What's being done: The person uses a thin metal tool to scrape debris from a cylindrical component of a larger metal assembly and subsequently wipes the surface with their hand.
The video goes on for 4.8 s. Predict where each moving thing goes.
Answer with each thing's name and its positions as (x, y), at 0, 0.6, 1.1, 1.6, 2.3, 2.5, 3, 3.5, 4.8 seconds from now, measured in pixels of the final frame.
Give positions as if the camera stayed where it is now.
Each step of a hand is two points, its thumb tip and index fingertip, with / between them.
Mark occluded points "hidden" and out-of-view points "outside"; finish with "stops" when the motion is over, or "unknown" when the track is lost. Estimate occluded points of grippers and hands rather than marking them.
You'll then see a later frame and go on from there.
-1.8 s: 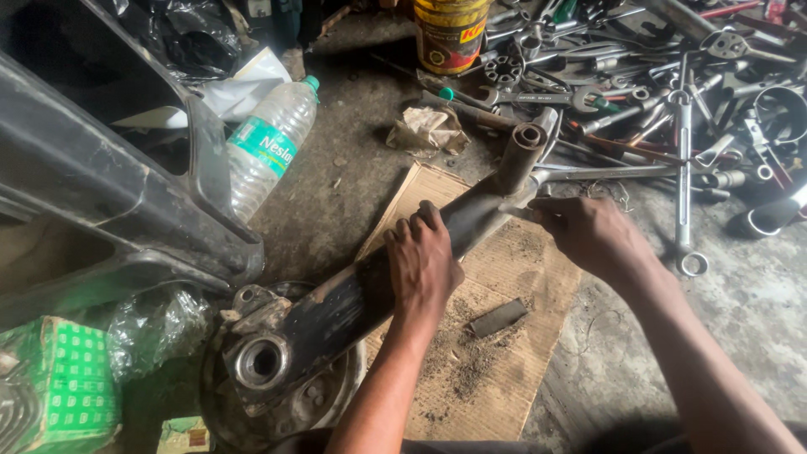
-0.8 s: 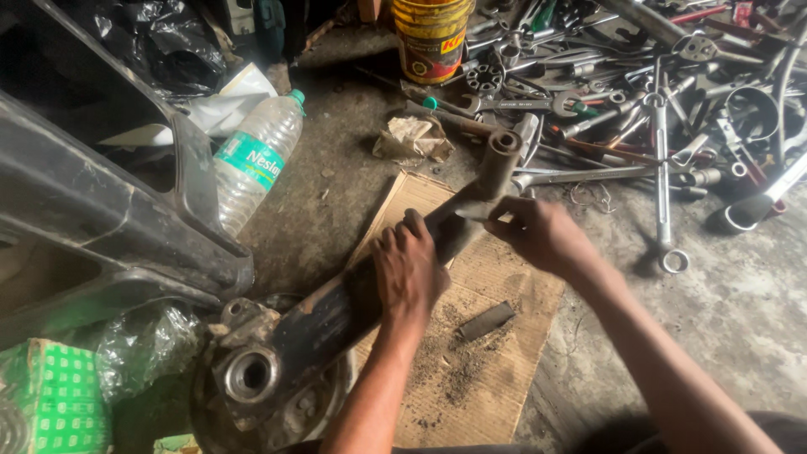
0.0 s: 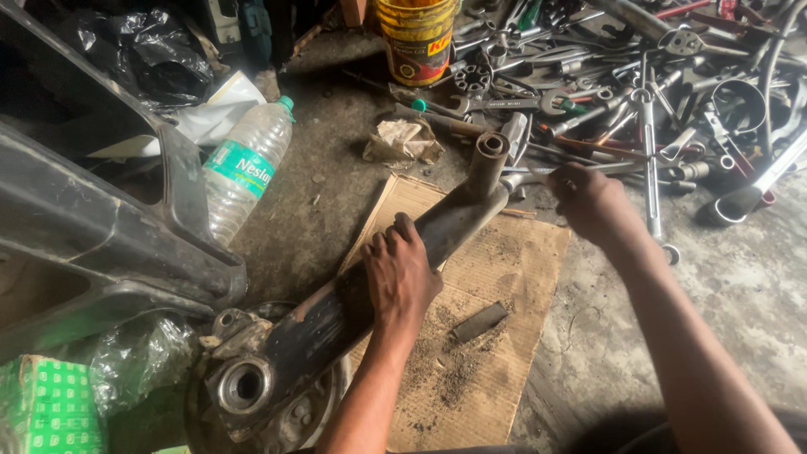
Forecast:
thin flat metal scraper blade: hidden hidden (516, 198) (501, 201) (480, 205) (483, 208) (474, 217) (471, 218) (488, 213)
left hand: (427, 273)/(397, 212) (418, 267)/(399, 215) (411, 256)/(400, 215) (417, 259)/(400, 219) (408, 259)/(400, 218) (410, 262)/(405, 215) (420, 266)/(405, 218) (418, 264)/(404, 214) (424, 261)/(410, 214)
right hand: (550, 184)/(544, 186) (515, 197)/(515, 210) (509, 205)/(509, 213) (514, 203)/(510, 207) (497, 235)/(497, 200) (490, 221)/(494, 217) (488, 223)/(500, 220) (486, 227)/(487, 237) (491, 226)/(506, 250)

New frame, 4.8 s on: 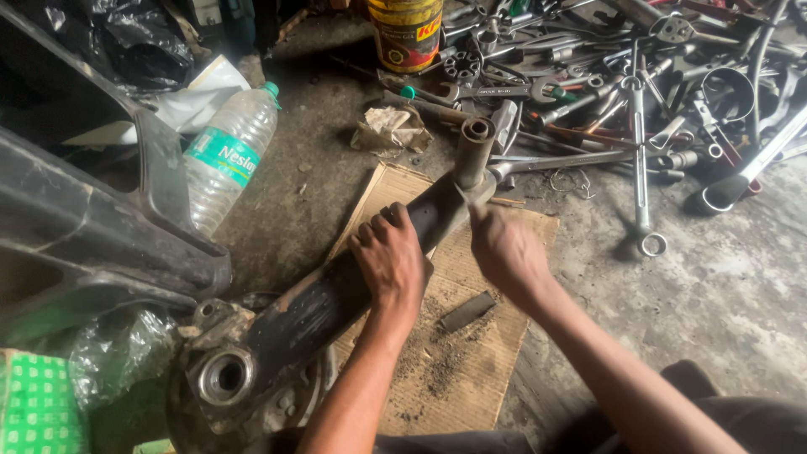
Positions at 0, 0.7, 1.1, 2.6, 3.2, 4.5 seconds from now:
thin flat metal scraper blade: (465, 198) (458, 203) (570, 283) stops
dark folded piece of sandpaper: (467, 311) (467, 311) (467, 311) (427, 228) (412, 225) (463, 199)
left hand: (407, 249)/(392, 202) (413, 250)/(393, 198) (418, 256)/(393, 200) (417, 241)/(401, 213) (410, 266)/(384, 201) (419, 279)/(381, 206)
right hand: (473, 213)/(488, 238) (498, 219)/(523, 237) (490, 273)/(499, 259) (448, 228)/(447, 208) (453, 220)/(426, 201) (481, 242)/(458, 207)

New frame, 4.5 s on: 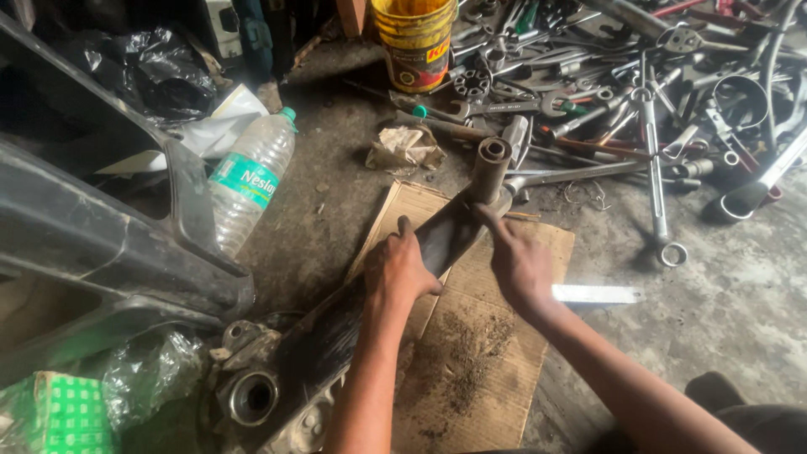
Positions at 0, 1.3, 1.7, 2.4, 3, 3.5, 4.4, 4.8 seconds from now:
dark folded piece of sandpaper: (477, 211) (459, 225) (433, 236) (449, 227) (495, 201) (501, 189) (516, 189) (511, 182)
left hand: (435, 290)/(396, 219) (425, 286)/(389, 215) (422, 277)/(389, 210) (420, 269)/(393, 227) (419, 280)/(391, 228) (423, 289)/(392, 230) (428, 287)/(391, 222) (430, 288)/(390, 223)
right hand: (496, 252)/(472, 218) (465, 241)/(449, 214) (458, 247)/(433, 221) (482, 253)/(474, 218) (499, 224)/(501, 183) (506, 207)/(492, 175) (522, 194)/(502, 193) (512, 197)/(501, 189)

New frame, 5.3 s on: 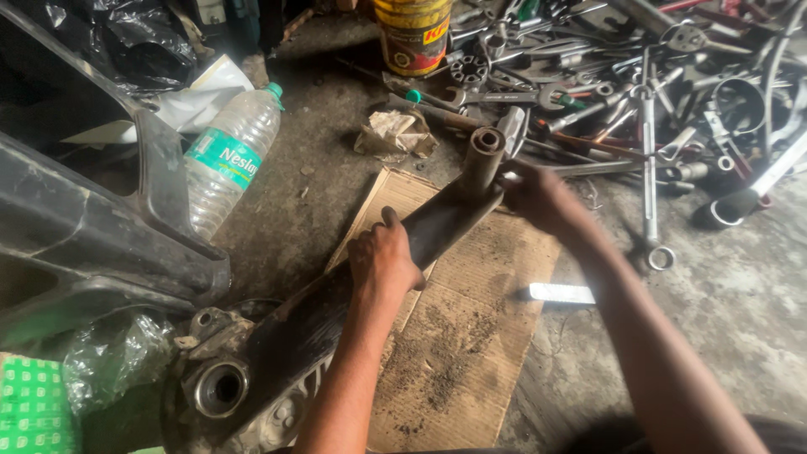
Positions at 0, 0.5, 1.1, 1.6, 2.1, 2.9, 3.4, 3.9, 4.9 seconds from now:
dark folded piece of sandpaper: (507, 174) (501, 184) (504, 191) (507, 194) (505, 196) (503, 192) (502, 201) stops
right hand: (503, 191)/(490, 178) (507, 186)/(489, 187) (505, 189)/(486, 192) (520, 197)/(494, 189) (524, 210)/(499, 192) (509, 196)/(488, 186) (508, 205)/(491, 190) (517, 205)/(491, 189) (515, 206)/(492, 193)

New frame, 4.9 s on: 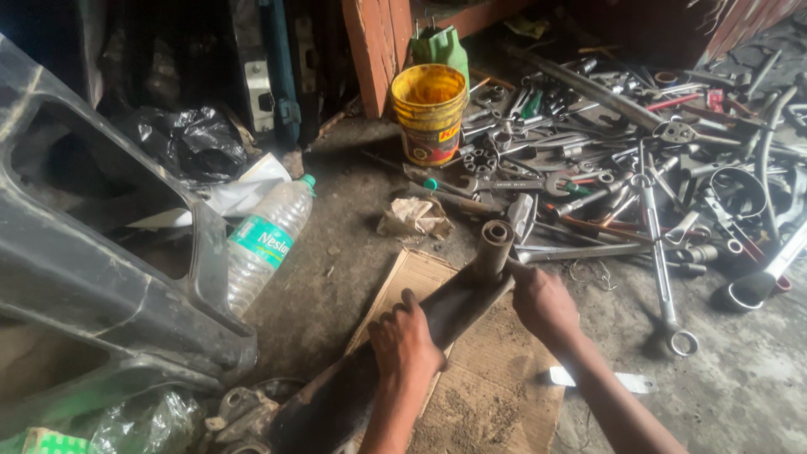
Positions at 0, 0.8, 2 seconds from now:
black metal swing arm with brake hub: (361, 378) (375, 391) (368, 385)
dark folded piece of sandpaper: (512, 267) (577, 202) (531, 213)
left hand: (434, 357)/(402, 294) (437, 363)/(408, 299) (421, 347)/(406, 288)
right hand: (526, 274)/(503, 260) (574, 231)/(571, 227) (535, 230)/(527, 233)

